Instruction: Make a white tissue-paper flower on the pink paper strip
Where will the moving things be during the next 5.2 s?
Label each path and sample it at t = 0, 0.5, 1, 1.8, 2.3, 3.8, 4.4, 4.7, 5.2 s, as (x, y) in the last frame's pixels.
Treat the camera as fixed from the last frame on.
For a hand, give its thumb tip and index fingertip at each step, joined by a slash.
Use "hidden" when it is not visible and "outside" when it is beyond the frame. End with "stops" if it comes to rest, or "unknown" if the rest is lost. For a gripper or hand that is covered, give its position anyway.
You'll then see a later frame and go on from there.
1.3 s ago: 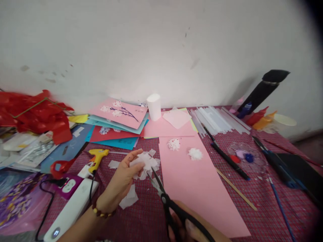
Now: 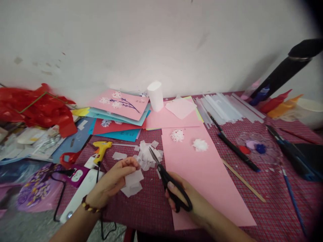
black-handled scissors: (168, 179) (181, 191) (177, 192) (164, 193) (163, 184) (166, 177) (169, 186) (167, 189) (160, 195)
white tissue strip: (134, 177) (134, 183) (137, 183) (137, 168) (141, 160) (143, 148) hidden hidden hidden
white tissue strip: (132, 190) (132, 190) (132, 190) (132, 190) (132, 190) (132, 190) (133, 185) (127, 183) (131, 169)
left hand: (138, 169)/(137, 166) (138, 181)/(142, 176) (136, 185)/(135, 188) (141, 164)/(136, 165) (144, 166)/(145, 155) (141, 152)/(143, 144) (133, 192)/(128, 193) (128, 185)/(124, 189) (134, 166)/(133, 169)
right hand: (168, 181)/(162, 180) (185, 196)/(178, 206) (181, 196)/(171, 204) (165, 201)/(162, 205) (164, 186)/(162, 190) (170, 177)/(162, 184) (173, 190)/(167, 198) (172, 199)/(166, 205) (162, 207)/(159, 208)

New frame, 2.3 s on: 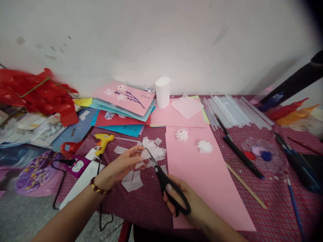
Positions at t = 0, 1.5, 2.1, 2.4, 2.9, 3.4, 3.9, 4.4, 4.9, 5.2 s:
black-handled scissors: (165, 182) (168, 175) (170, 184) (168, 188) (161, 192) (162, 187) (163, 186) (162, 182) (165, 180) (163, 183)
white tissue strip: (143, 156) (145, 144) hidden hidden hidden hidden hidden hidden hidden hidden
white tissue strip: (132, 182) (132, 182) (134, 180) (130, 178) (135, 164) (137, 163) (132, 157) (136, 161) (138, 153) (139, 152)
left hand: (146, 162)/(147, 151) (143, 148)/(146, 140) (133, 186)/(127, 187) (129, 180)/(124, 183) (136, 162)/(134, 164) (139, 159)/(139, 161) (136, 154)/(134, 157) (144, 160)/(138, 162) (137, 157)/(142, 147) (141, 154)/(143, 141)
right hand: (166, 184)/(162, 187) (172, 176)/(163, 181) (175, 188)/(167, 196) (173, 198)/(166, 203) (164, 205)/(159, 205) (163, 192)/(160, 196) (168, 195)/(160, 198) (165, 189)/(159, 195) (169, 187)/(161, 191) (166, 189)/(161, 196)

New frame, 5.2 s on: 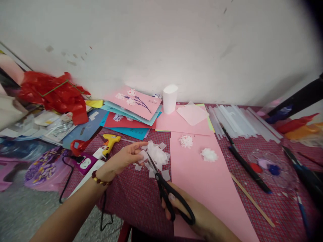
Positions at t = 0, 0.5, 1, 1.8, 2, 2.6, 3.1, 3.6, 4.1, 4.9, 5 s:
black-handled scissors: (166, 187) (166, 181) (170, 178) (164, 186) (167, 185) (160, 199) (163, 192) (164, 188) (163, 191) (163, 187) (163, 187)
left hand: (146, 157)/(148, 144) (148, 153)/(151, 141) (129, 158)/(138, 151) (144, 164)/(144, 156) (142, 160)/(141, 158) (144, 162)/(140, 165) (147, 158)/(142, 164) (143, 165)/(140, 167) (142, 153)/(138, 156) (148, 158)/(143, 163) (149, 157)/(143, 162)
right hand: (169, 194)/(163, 201) (168, 183)/(162, 188) (177, 181)/(163, 185) (170, 195)/(160, 200) (172, 193)/(159, 195) (156, 209)/(150, 188) (159, 199)/(152, 188) (162, 192)/(156, 192) (165, 201)/(158, 205) (163, 195)/(158, 196) (162, 194)/(157, 192)

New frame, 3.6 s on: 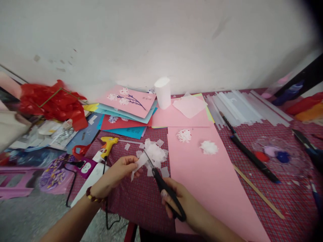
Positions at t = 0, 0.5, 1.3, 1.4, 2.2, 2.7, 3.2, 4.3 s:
white tissue scrap: (140, 162) (135, 153) (142, 156) (142, 157) (138, 154) (141, 159) (140, 152) hidden
left hand: (142, 165)/(139, 167) (138, 153)/(136, 156) (145, 157)/(141, 162) (146, 156)/(142, 162) (140, 154)/(138, 158) (144, 158)/(141, 161) (142, 154)/(138, 155) (133, 155)/(132, 159)
right hand: (160, 191)/(157, 190) (163, 200)/(159, 203) (161, 194)/(158, 194) (160, 192)/(158, 190) (164, 193)/(159, 196) (163, 188)/(161, 192) (165, 190)/(159, 194) (173, 184)/(157, 190)

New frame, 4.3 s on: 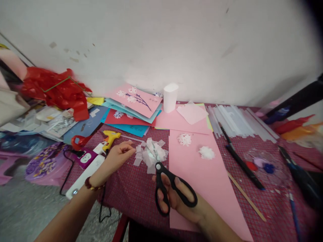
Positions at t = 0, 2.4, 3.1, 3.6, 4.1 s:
black-handled scissors: (167, 177) outside (317, 200) stops
right hand: (172, 180)/(155, 186) outside unknown

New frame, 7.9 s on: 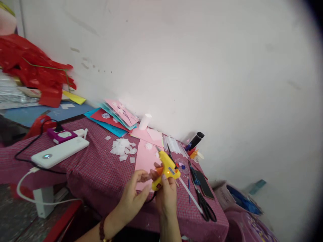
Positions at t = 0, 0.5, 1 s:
yellow hot glue gun: (167, 168) (164, 176) (163, 175)
left hand: (148, 181)/(147, 173) (142, 171)/(142, 173) (139, 191)/(140, 187)
right hand: (164, 174)/(164, 166) (159, 186)/(157, 182) (156, 184)/(153, 182)

